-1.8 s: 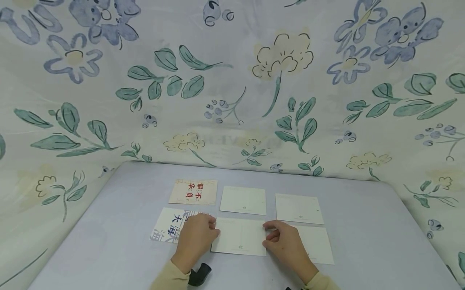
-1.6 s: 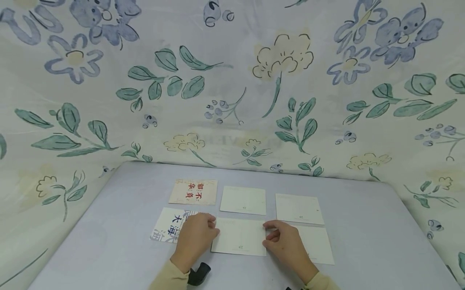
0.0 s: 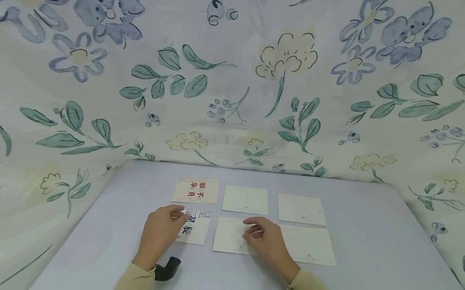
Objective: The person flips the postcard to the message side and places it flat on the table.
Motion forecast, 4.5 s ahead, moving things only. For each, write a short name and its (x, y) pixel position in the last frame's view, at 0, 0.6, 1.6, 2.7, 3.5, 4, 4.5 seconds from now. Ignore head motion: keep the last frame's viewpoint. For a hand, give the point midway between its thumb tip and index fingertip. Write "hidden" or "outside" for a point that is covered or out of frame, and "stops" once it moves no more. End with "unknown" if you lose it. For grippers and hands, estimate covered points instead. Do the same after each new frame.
left hand: (175, 211) (157, 209) (149, 210) (154, 213) stops
right hand: (233, 227) (218, 229) (198, 226) (191, 226) (193, 223) stops

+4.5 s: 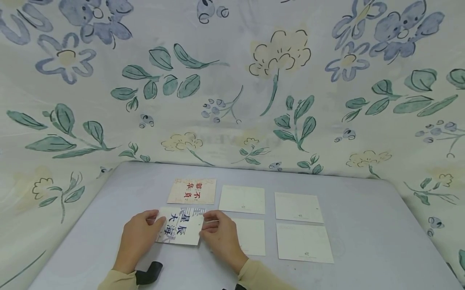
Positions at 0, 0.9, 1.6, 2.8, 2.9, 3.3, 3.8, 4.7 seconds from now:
white postcard with blue characters: (179, 226) (178, 221) (177, 218) (176, 215) stops
left hand: (150, 214) (143, 211) (142, 211) (139, 209) stops

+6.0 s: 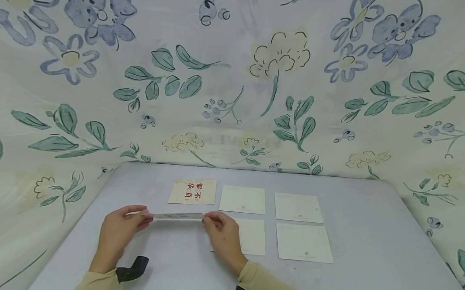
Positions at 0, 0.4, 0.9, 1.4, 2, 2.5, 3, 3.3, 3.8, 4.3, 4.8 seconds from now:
white postcard with blue characters: (176, 216) (176, 218) (174, 219) (174, 221) (173, 223) (173, 225) (173, 227) (173, 228) (174, 229) stops
left hand: (137, 209) (139, 210) (141, 212) (140, 212) (139, 215) (138, 217) (138, 218) stops
right hand: (194, 216) (195, 215) (195, 215) (194, 216) (191, 218) (191, 220) (190, 223) (190, 224) (189, 227) (189, 228) (189, 230)

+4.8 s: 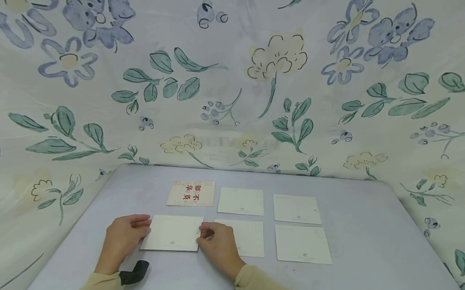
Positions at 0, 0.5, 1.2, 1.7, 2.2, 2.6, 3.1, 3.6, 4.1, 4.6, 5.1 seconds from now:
left hand: (139, 222) (139, 224) (137, 220) (137, 214) (142, 209) (146, 198) (146, 190) (151, 186) (154, 189) (157, 189) (161, 189)
right hand: (188, 232) (188, 232) (188, 230) (188, 227) (190, 219) (189, 208) (192, 196) (194, 191) stops

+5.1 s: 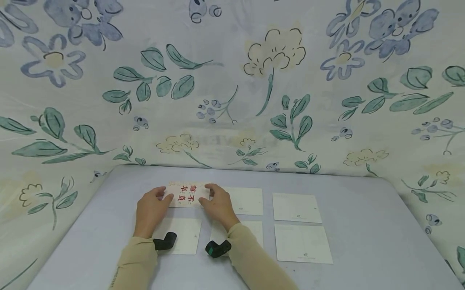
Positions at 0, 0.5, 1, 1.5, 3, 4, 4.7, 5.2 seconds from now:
cream postcard with red characters: (187, 194) (185, 192) (185, 189) (184, 188) (183, 186) stops
left hand: (157, 190) (155, 188) (154, 187) (152, 185) (149, 182) (145, 182) stops

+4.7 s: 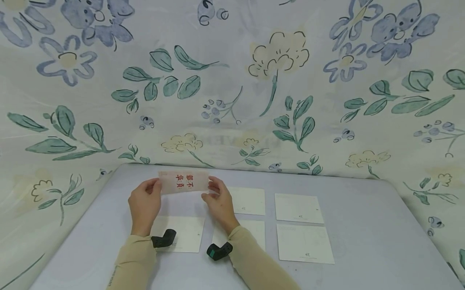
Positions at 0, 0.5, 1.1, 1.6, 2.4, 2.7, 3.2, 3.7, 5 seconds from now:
cream postcard with red characters: (184, 182) (184, 183) (183, 184) (183, 185) (180, 186) (179, 186) (180, 187) (181, 188) (182, 193)
left hand: (149, 179) (146, 180) (145, 180) (146, 180) (146, 183) (144, 184) (144, 184) (145, 185) (147, 190)
right hand: (195, 184) (197, 183) (198, 182) (198, 182) (194, 185) (193, 187) (193, 188) (193, 189) (192, 196)

